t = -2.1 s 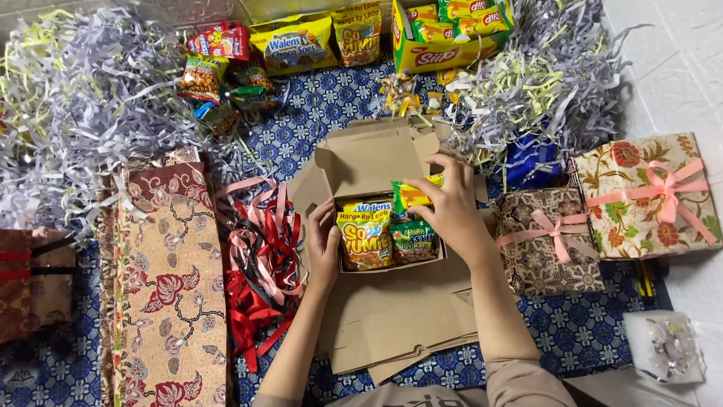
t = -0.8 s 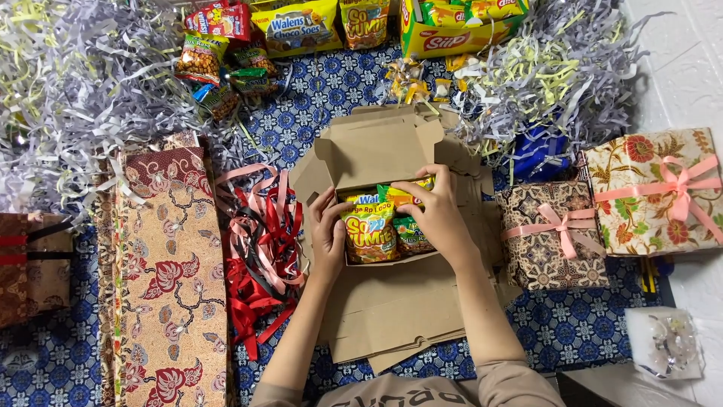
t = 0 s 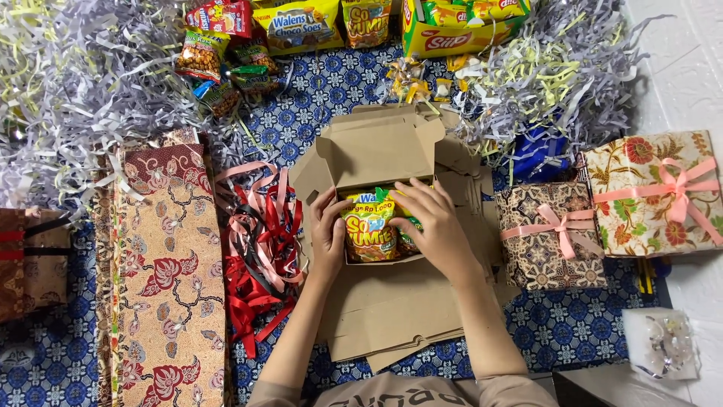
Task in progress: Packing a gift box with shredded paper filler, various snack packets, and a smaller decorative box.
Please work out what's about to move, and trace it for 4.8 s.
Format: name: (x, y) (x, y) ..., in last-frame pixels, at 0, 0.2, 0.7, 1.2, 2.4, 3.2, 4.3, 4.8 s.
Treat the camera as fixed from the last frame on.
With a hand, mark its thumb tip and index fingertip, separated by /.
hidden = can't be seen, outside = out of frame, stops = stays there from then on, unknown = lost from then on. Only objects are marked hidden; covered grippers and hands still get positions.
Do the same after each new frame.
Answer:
yellow-green Siip snack packet: (398, 200) (406, 196) (408, 194) (405, 194) (416, 204) stops
left hand: (340, 220)/(349, 202) (341, 219)/(335, 192) (343, 215)/(331, 189) (338, 213)/(334, 192) (325, 218)/(329, 207) stops
right hand: (387, 221)/(387, 192) (374, 233)/(380, 198) (372, 231)/(380, 199) (373, 231)/(380, 198) (439, 91)/(396, 79) (431, 90)/(426, 74) (427, 91)/(425, 70) (420, 87)/(426, 75)

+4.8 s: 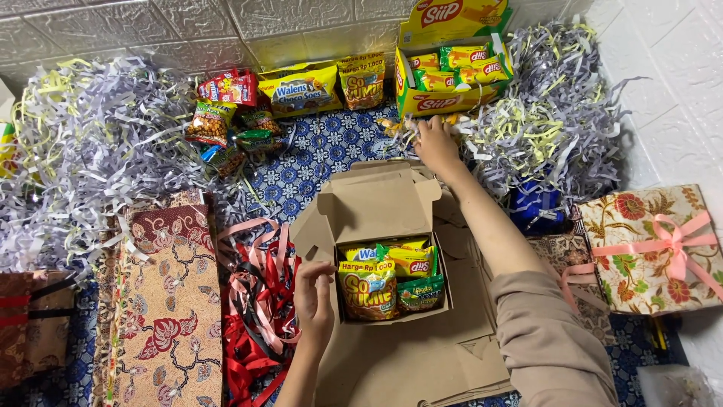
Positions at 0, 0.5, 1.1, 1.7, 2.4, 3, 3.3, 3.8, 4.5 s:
handful of yellow wrapped candies: (420, 133) (444, 115) (473, 149) (634, 139) (449, 231) (381, 253) (350, 249) (324, 250) (339, 253)
small yellow wrapped candy: hidden hidden hidden hidden hidden hidden (472, 266) (449, 263) (417, 244)
left hand: (322, 276)/(328, 266) (316, 273)/(323, 263) (458, 167)/(474, 135) (512, 128)/(520, 116) (418, 202)/(451, 199) (361, 243)/(388, 227) (326, 242)/(352, 221) (302, 243)/(326, 222) (317, 246)/(343, 226)
right hand: (416, 142)/(421, 131) (439, 124)/(450, 124) (478, 167)/(476, 159) (634, 153)/(643, 138) (452, 240)/(445, 217) (395, 277)/(397, 230) (446, 253)/(445, 239) (448, 265)/(444, 255) (421, 245)/(423, 241)

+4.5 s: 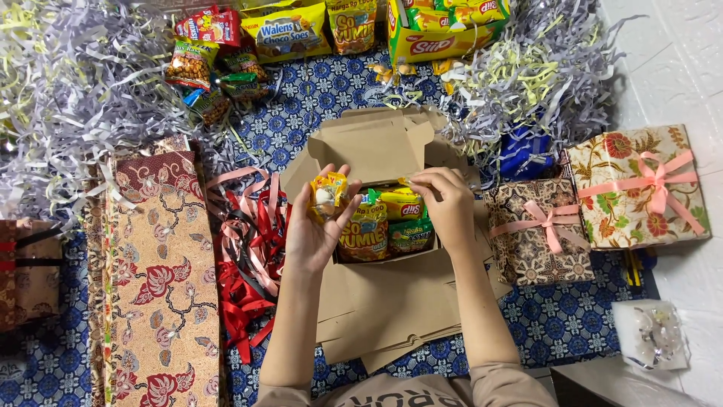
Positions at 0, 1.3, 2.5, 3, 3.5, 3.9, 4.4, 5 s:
handful of yellow wrapped candies: (328, 193) (334, 194) (317, 194) (313, 195) (330, 195) (335, 196) (297, 199) (304, 200)
small yellow wrapped candy: (406, 183) (405, 185) (390, 177) (377, 188) hidden hidden hidden hidden
white candy in yellow wrapper: hidden hidden hidden hidden (328, 196) (353, 186) (357, 192) (346, 198)
left hand: (306, 185)/(332, 166) (312, 184)/(338, 169) (300, 184)/(326, 167) (294, 184)/(320, 168) (310, 184)/(337, 171) (314, 186)/(339, 172) (276, 188)/(300, 169) (284, 189)/(307, 169)
right hand: (410, 184)/(412, 180) (438, 188)/(412, 187) (397, 172)/(398, 171) (381, 187)/(382, 184) (367, 190)/(365, 183) (354, 197)/(354, 174) (358, 200)/(359, 184) (356, 197)/(359, 194)

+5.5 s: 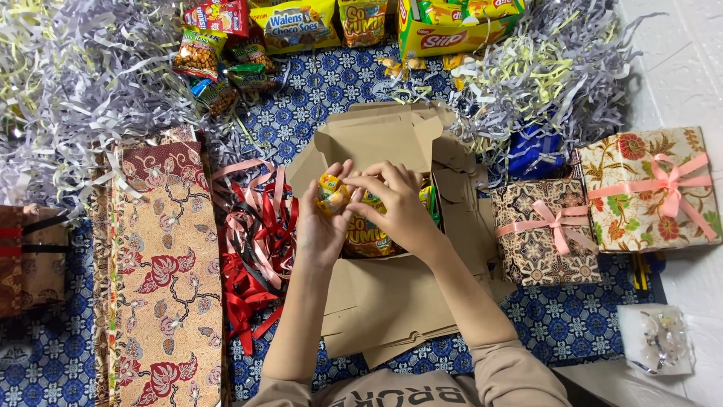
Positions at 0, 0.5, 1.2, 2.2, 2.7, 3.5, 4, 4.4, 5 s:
handful of yellow wrapped candies: (332, 193) (342, 189) (324, 189) (327, 196) (343, 201) (393, 213) (429, 207) (416, 213) (418, 216)
small yellow wrapped candy: hidden (379, 204) (437, 192) (417, 221) (408, 212) hidden hidden hidden hidden
left hand: (313, 181)/(339, 164) (325, 183)/(355, 166) (310, 184)/(330, 167) (317, 189)/(320, 182) (334, 192)/(335, 184) (403, 210)/(396, 199) (355, 196)/(361, 185) (332, 209)/(318, 187) (329, 212)/(327, 187)
right hand: (347, 203)/(348, 181) (373, 211)/(375, 199) (434, 197)/(442, 180) (425, 215)/(428, 214) (412, 195)/(412, 202) (422, 207)/(411, 198) (437, 198)/(434, 200) (423, 205)/(419, 207) (424, 205)/(420, 203)

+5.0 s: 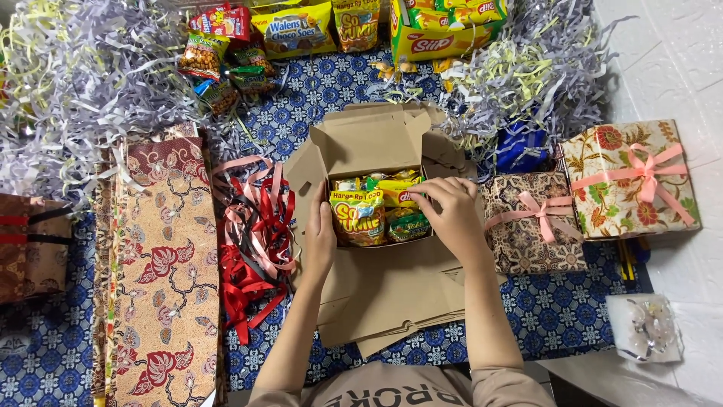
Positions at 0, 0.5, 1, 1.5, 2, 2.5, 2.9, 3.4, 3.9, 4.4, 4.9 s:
patterned cardboard gift box: (376, 197) (377, 197) (373, 199) (376, 196) (378, 203) (378, 203) (378, 208) (380, 206) (383, 208) (382, 211) (382, 203)
left hand: (323, 203)/(321, 181) (327, 206)/(322, 178) (324, 207)/(319, 181) (311, 207)/(308, 185) (318, 211)/(310, 183) (315, 207)/(312, 185) (313, 206)/(310, 183) (314, 207)/(311, 183) (321, 210)/(316, 191) (329, 227)/(326, 193) (365, 238)/(337, 194)
right hand: (413, 194)/(409, 193) (348, 132)/(335, 117) (312, 133)/(312, 132) (303, 179)/(323, 191) (314, 195)/(319, 211) (321, 179)/(307, 181) (325, 213)/(329, 196) (325, 215)/(335, 219) (332, 242)/(323, 219) (444, 193)/(431, 172) (447, 198)/(442, 186)

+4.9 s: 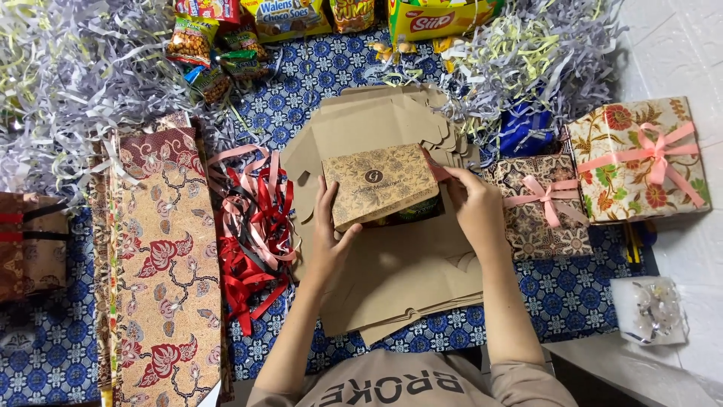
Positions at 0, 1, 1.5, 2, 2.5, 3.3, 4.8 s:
right hand: (449, 183)/(444, 171) (450, 174)/(445, 172) (438, 187)/(443, 179) (451, 180)/(445, 175) (456, 191)/(446, 176) (422, 203)/(416, 188) (371, 220)/(357, 219)

